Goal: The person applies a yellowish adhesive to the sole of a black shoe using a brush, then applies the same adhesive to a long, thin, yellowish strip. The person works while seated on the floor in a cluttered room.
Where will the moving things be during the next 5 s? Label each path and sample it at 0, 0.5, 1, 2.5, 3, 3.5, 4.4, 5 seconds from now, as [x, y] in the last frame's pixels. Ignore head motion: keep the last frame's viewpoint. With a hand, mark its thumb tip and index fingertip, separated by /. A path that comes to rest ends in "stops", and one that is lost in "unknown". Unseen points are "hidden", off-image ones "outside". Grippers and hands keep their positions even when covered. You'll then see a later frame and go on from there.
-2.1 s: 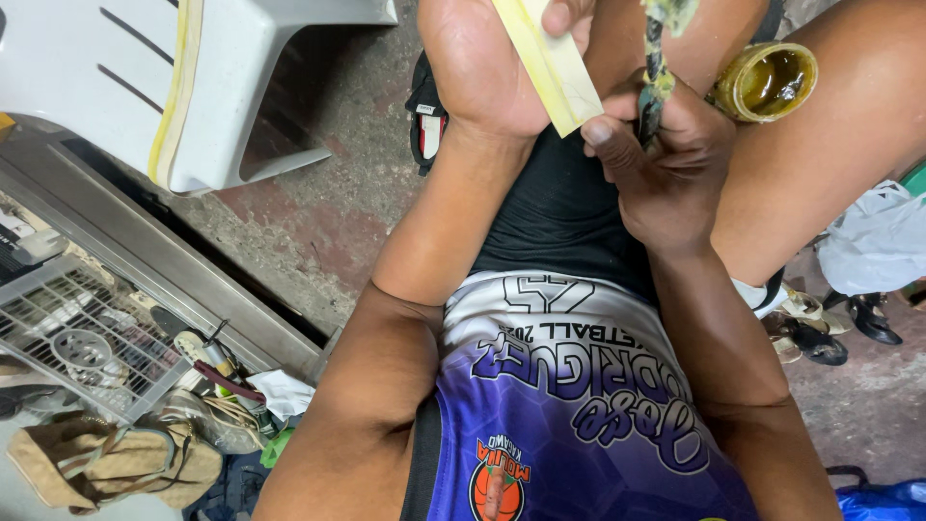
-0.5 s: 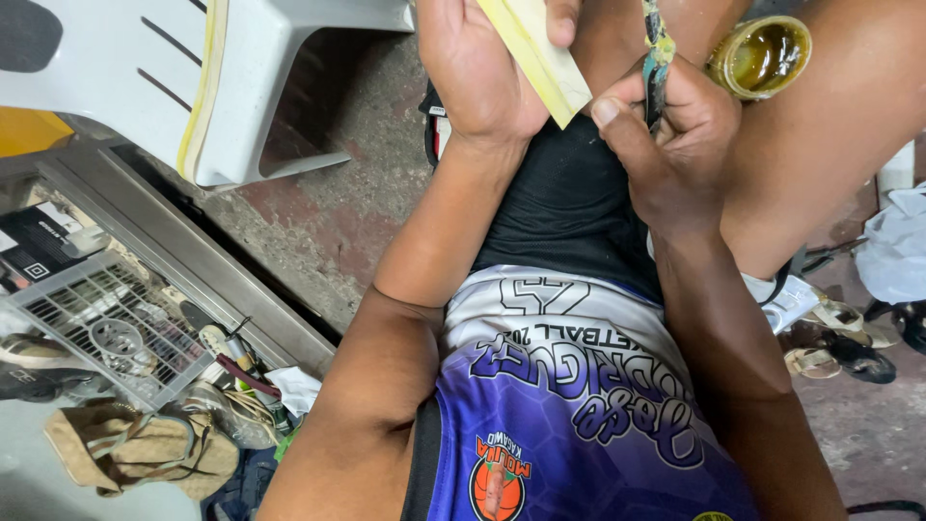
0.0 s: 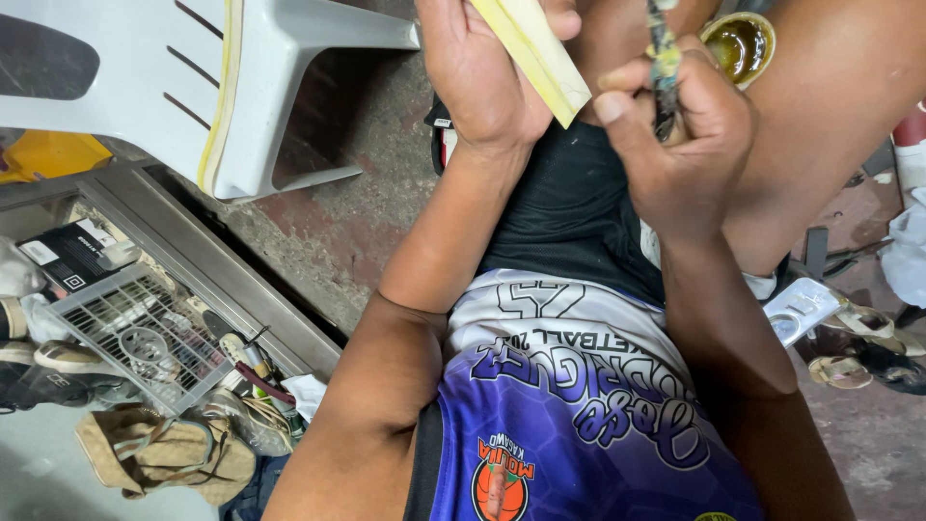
long pale yellow strip: [530, 52] [525, 55] [304, 82] hidden [333, 56] [485, 39] [534, 55] [542, 51]
teal-handled glue brush: [664, 64] [861, 70] outside hidden hidden outside [890, 87] [925, 93]
awl with a yellowish handle: hidden hidden hidden hidden hidden [883, 205] [705, 115] [730, 105]
left hand: outside outside [181, 13]/outside unknown
right hand: [605, 97]/[620, 90] [862, 131]/[776, 116] outside unknown

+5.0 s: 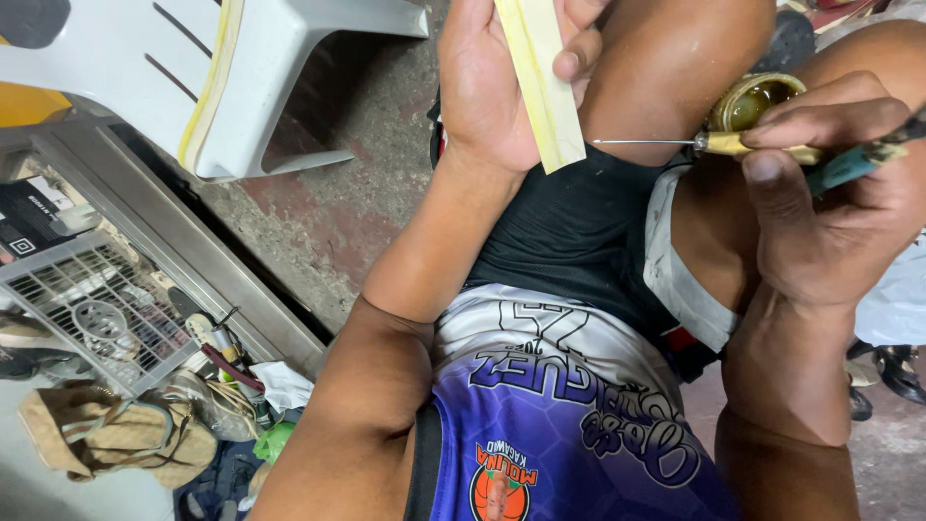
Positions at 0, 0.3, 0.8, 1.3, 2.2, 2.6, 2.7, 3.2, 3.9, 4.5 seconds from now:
long pale yellow strip: [540, 69] [546, 69] [547, 70] [548, 72] [553, 77] [557, 81] [557, 82] [558, 82] [553, 87] [556, 91]
teal-handled glue brush: [877, 153] [838, 132] [822, 117] [828, 117] [822, 121] [828, 115] [829, 116] [823, 125] [838, 103] [788, 89]
awl with a yellowish handle: [709, 142] [689, 137] [679, 129] [684, 128] [681, 128] [685, 125] [686, 125] [685, 126] [671, 121] [644, 133]
left hand: outside outside outside outside outside/[567, 12] outside/[581, 13] outside/[579, 13] outside/[573, 11] outside/[533, 11] outside/[535, 25]
right hand: [741, 148]/[768, 152] [726, 148]/[741, 144] [721, 137]/[732, 134] [724, 132]/[736, 128] [721, 137]/[736, 132] [722, 132]/[737, 126] [725, 135]/[741, 129] [721, 138]/[738, 132] [711, 118]/[727, 109] [690, 131]/[691, 119]

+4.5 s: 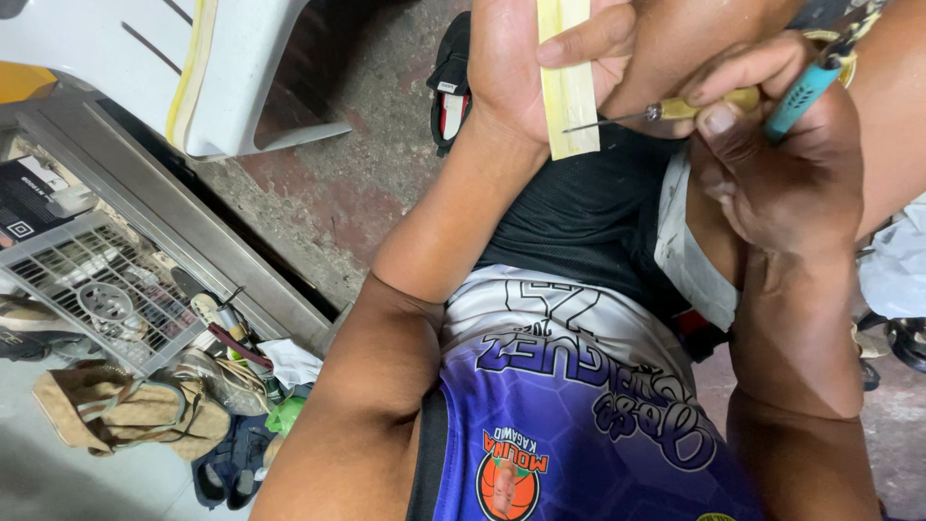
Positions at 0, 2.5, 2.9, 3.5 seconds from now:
teal-handled glue brush: [829, 61] [805, 97] [810, 83] [794, 68]
awl with a yellowish handle: [664, 110] [694, 111] [680, 114] [671, 125]
right hand: [715, 108]/[717, 95] [721, 122]/[737, 114] [705, 108]/[706, 108] [691, 109]/[691, 113]

